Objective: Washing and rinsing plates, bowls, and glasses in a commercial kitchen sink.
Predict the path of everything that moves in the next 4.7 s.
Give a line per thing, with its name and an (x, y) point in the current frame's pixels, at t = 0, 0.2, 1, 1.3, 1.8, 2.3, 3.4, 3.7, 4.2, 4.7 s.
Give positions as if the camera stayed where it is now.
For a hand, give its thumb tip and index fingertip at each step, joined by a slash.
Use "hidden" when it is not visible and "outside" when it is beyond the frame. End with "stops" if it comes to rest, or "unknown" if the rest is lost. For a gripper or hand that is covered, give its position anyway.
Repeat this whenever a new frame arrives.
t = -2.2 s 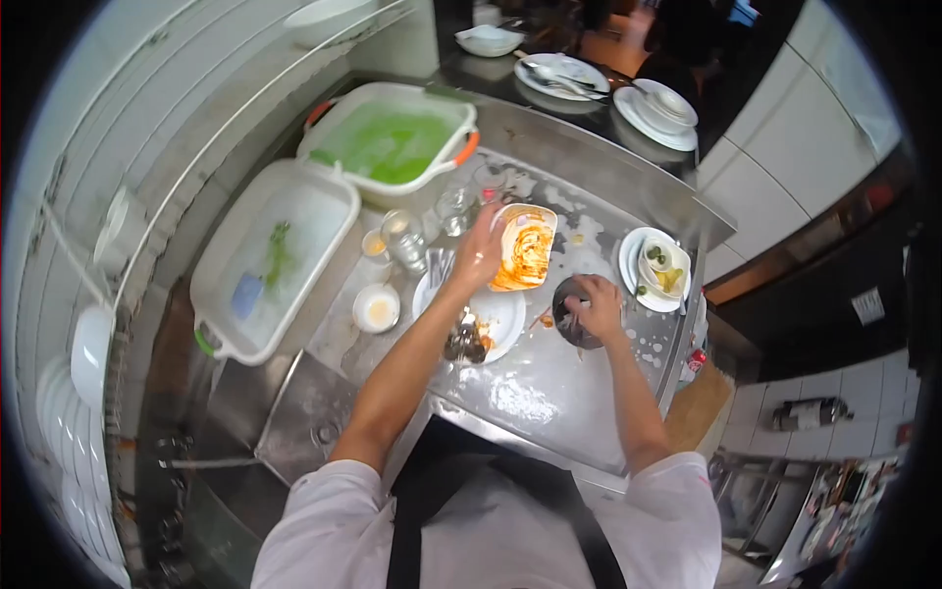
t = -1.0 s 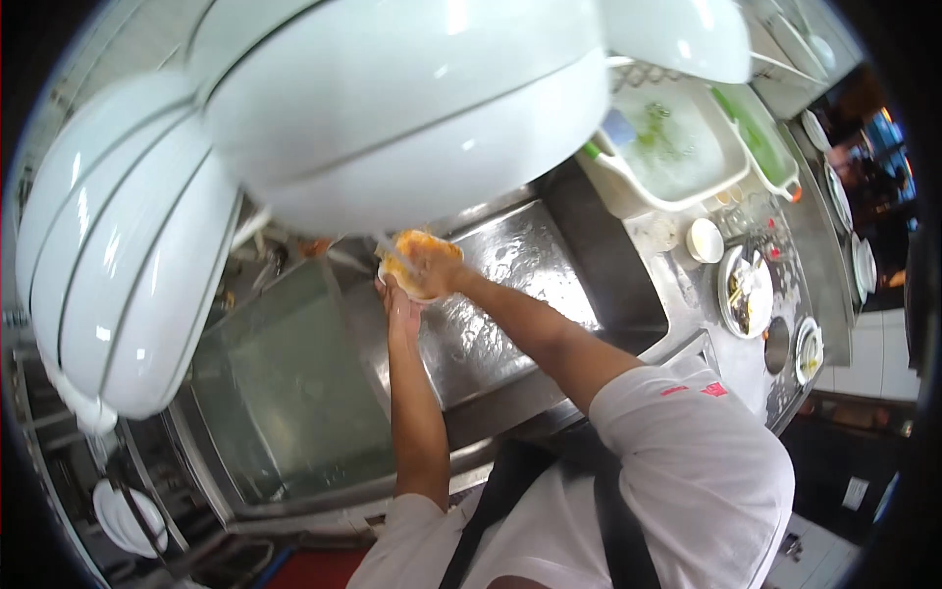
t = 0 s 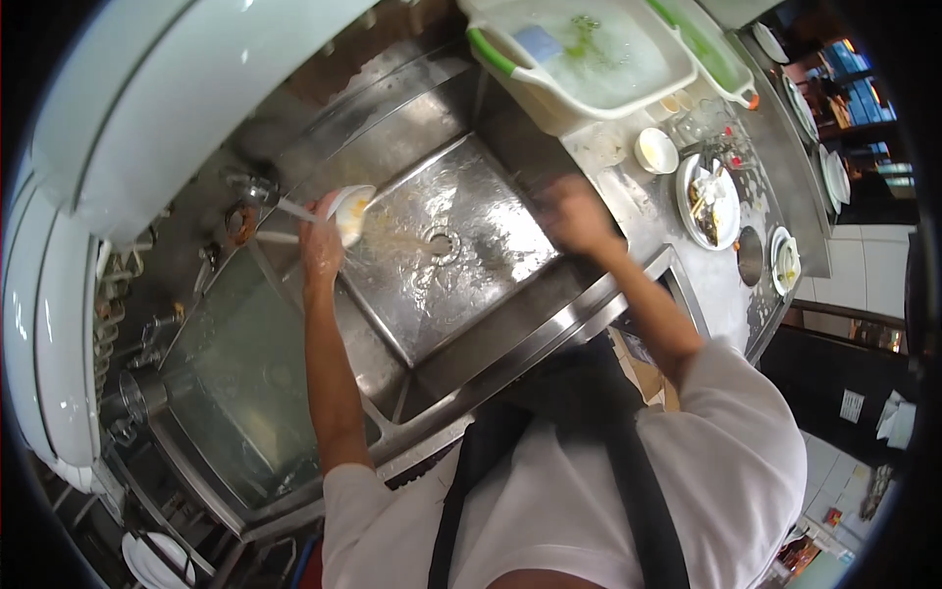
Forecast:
square white dish with orange sauce: (350, 214) (405, 302) (409, 332) stops
small round white bowl: (655, 150) (653, 149) (398, 236) (394, 191) stops
bunch of metal spoons and forks: (705, 200) (705, 200) (705, 200) (705, 200) (705, 200) (705, 200) (705, 200) (705, 203) (710, 193) (634, 214)
left hand: (327, 223)/(331, 206) (382, 291)/(381, 284) (300, 301)/(281, 281) (298, 304)/(283, 281) (295, 303)/(282, 282) (351, 295)/(336, 280) (625, 155)/(614, 144) (704, 189)/(700, 141) (708, 188)/(698, 167) (639, 223)/(630, 219)
right hand: (553, 215)/(553, 195) (647, 162)/(653, 152) (411, 248)/(404, 239) (393, 242)/(390, 232) (434, 201)/(430, 194) (606, 214)/(606, 211) (773, 234)/(781, 237) (733, 269)/(746, 263) (722, 266)/(720, 261) (623, 237)/(604, 257)

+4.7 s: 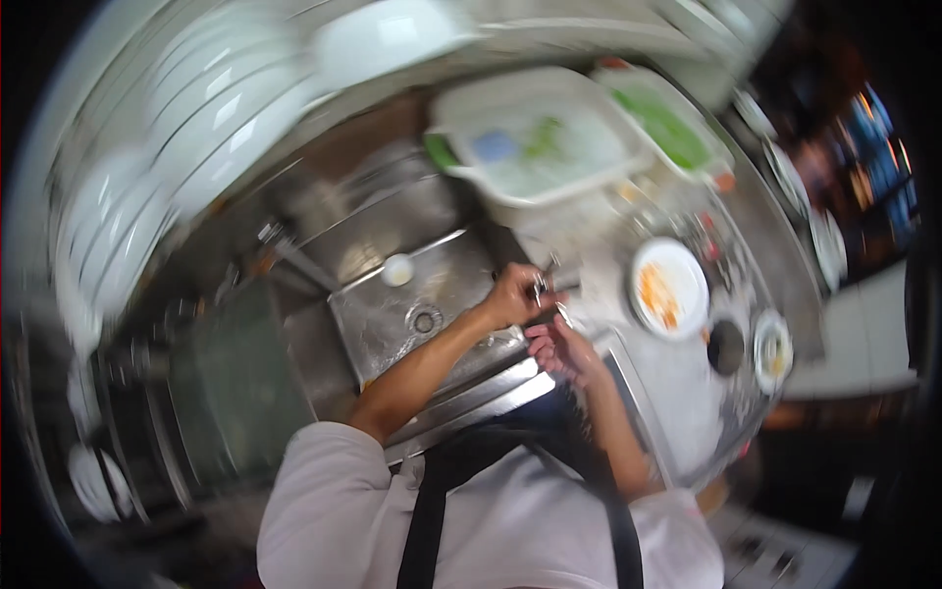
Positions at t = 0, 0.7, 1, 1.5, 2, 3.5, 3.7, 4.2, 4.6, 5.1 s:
bunch of metal spoons and forks: (543, 292) (328, 288) (327, 290) (326, 286) (318, 289) (328, 299) (336, 313) (336, 311) (340, 323) (345, 310)
left hand: (558, 303)/(548, 298) (340, 307)/(346, 300) (340, 324)/(354, 301) (336, 298)/(349, 295) (334, 290)/(330, 283) (336, 297)/(338, 300) (334, 296)/(335, 303) (333, 300)/(340, 297) (339, 303)/(345, 303) (351, 307)/(358, 308)
right hand: (555, 319)/(534, 336) (320, 257)/(312, 269) (321, 267)/(314, 277) (328, 263)/(324, 270) (313, 278)/(317, 271) (323, 295)/(320, 275) (322, 284)/(324, 263) (319, 282)/(321, 277) (327, 291)/(324, 277) (346, 283)/(346, 281)

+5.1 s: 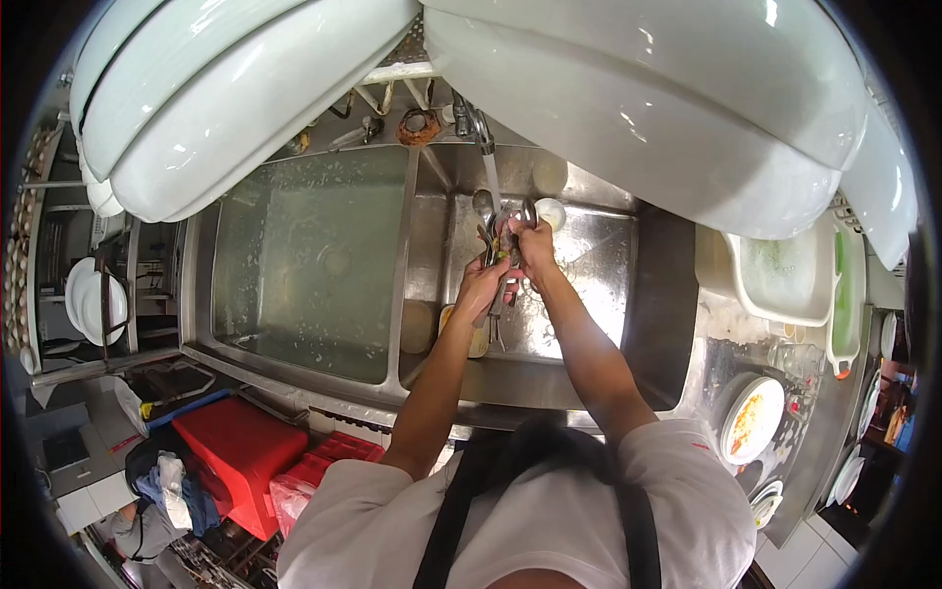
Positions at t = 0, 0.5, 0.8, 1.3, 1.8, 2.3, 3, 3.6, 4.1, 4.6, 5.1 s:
bunch of metal spoons and forks: (497, 253) (491, 253) (491, 254) (484, 248) (477, 239) (481, 252) (479, 245) (481, 231) (494, 200) (495, 220) (483, 242)
left hand: (509, 257)/(514, 260) (498, 252)/(496, 260) (498, 253)/(497, 247) (492, 244)/(499, 245) (495, 249)/(484, 246) (496, 264)/(489, 258) (489, 251)/(494, 254) (493, 236)/(493, 236) (508, 198)/(507, 198) (507, 218)/(507, 218) (494, 229)/(496, 228)
right hand: (511, 220)/(511, 217) (523, 241)/(520, 236) (514, 205)/(507, 203) (504, 183)/(493, 181) (515, 213)/(509, 208) (525, 223)/(524, 214) (504, 176)/(496, 173) (495, 178)/(487, 167) (860, 369)/(863, 369) (610, 225)/(626, 193) (486, 200)/(482, 205)

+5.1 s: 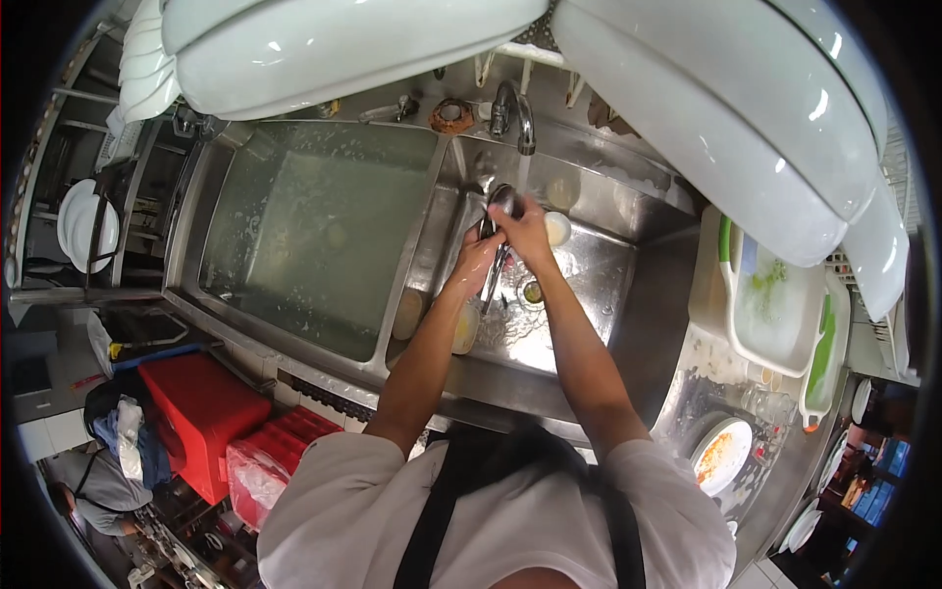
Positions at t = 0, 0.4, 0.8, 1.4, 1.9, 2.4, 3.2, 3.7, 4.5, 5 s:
bunch of metal spoons and forks: (495, 239) (507, 237) (501, 225) (519, 220) (508, 211) (520, 192) (513, 227) (524, 224) (504, 209) (523, 223)
left hand: (508, 229)/(509, 228) (521, 230)/(519, 221) (510, 219)/(508, 209) (513, 208)/(513, 200) (509, 223)/(513, 217) (525, 191)/(530, 187) (518, 222)/(522, 229) (518, 194)/(529, 195) (511, 177)/(510, 173) (511, 184)/(514, 184)
right hand: (506, 199)/(501, 203) (527, 194)/(528, 183) (516, 186)/(511, 178) (524, 168)/(521, 165) (507, 179)/(508, 173) (822, 458)/(821, 451) (527, 162)/(528, 162) (548, 183)/(545, 182) (510, 201)/(517, 193) (512, 223)/(507, 236)

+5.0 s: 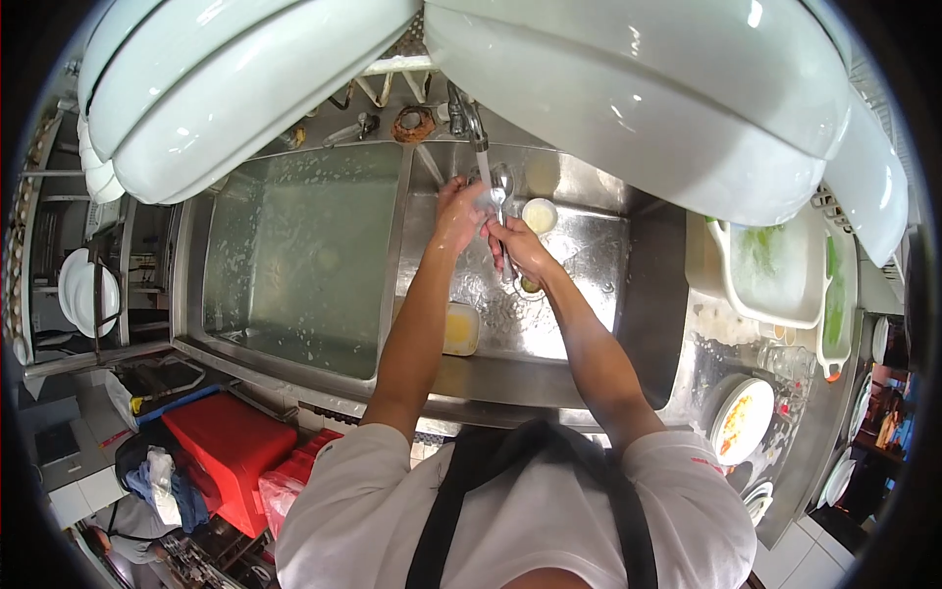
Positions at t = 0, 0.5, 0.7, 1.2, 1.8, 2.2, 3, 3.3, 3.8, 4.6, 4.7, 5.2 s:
square white dish with orange sauce: (458, 328) (458, 328) (458, 328) (458, 328) (458, 328) (459, 331) (480, 283) (446, 322) (468, 320) (468, 320) (468, 320) hidden
bunch of metal spoons and forks: (499, 218) (495, 217) (516, 246) (842, 328) hidden hidden hidden hidden hidden hidden hidden hidden
square white dish: (694, 518) (694, 518) (694, 518) (694, 518) (694, 518) (694, 518) (694, 518) (690, 518) (704, 518) (474, 203) (491, 219) (461, 317)
left hand: (480, 181)/(483, 181) (489, 178)/(495, 175) (508, 173)/(509, 168) (493, 154)/(495, 156) (477, 177)/(477, 169) (465, 311)/(466, 301) (452, 271)/(452, 249) (437, 298)/(440, 288) (499, 171)/(507, 169) (452, 201)/(454, 199) (473, 200)/(467, 194) (463, 287)/(462, 283)
right hand: (488, 220)/(485, 233) (480, 228)/(485, 227) (517, 270)/(520, 274) (851, 332)/(843, 331) (490, 155)/(473, 156) (532, 313)/(531, 308) (703, 449)/(715, 448) (716, 475)/(712, 480) (681, 523)/(681, 523) (497, 226)/(505, 213) (512, 266)/(520, 249) (722, 462)/(717, 466)

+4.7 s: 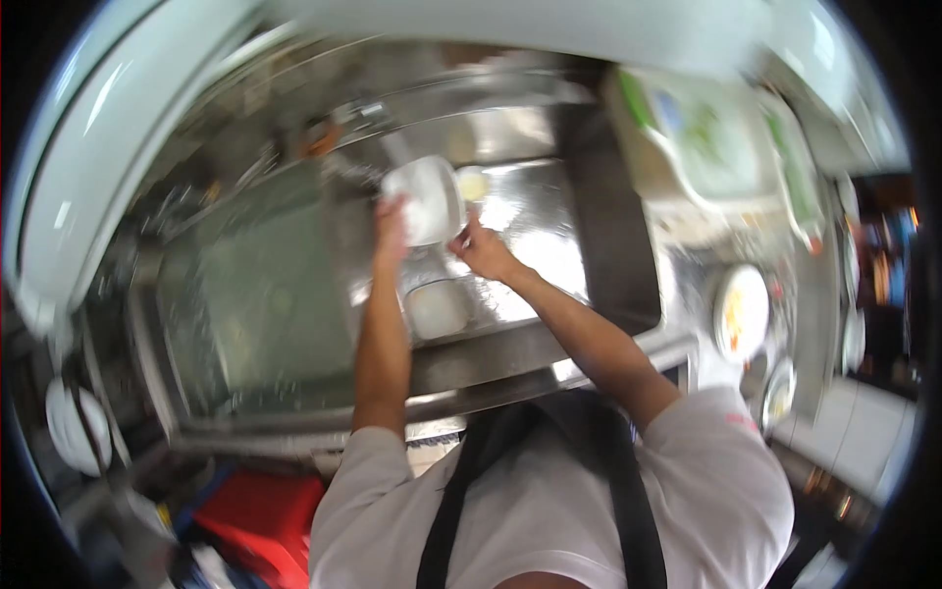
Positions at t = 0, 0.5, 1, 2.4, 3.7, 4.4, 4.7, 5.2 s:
square white dish: (424, 202) (431, 310) (442, 312) (437, 320) stops
round white plate with orange stains: (742, 312) (742, 312) (732, 313) (713, 262) (424, 213) (431, 201) (445, 202) (464, 215)
round white plate with food scraps: hidden hidden (725, 315) (708, 268) (710, 256) stops
left hand: (400, 191)/(393, 187) (421, 281)/(420, 277) (436, 303)/(437, 276) (391, 150)/(391, 137) (373, 215)/(374, 217) (379, 202)/(384, 202) (387, 199)/(394, 196) (398, 210)/(410, 211)
right hand: (461, 242)/(463, 222) (736, 361)/(732, 366) (720, 341)/(715, 342) (723, 290)/(732, 291) (405, 226)/(401, 188) (418, 243)/(407, 208) (417, 215)/(413, 180) (420, 216)/(407, 179)

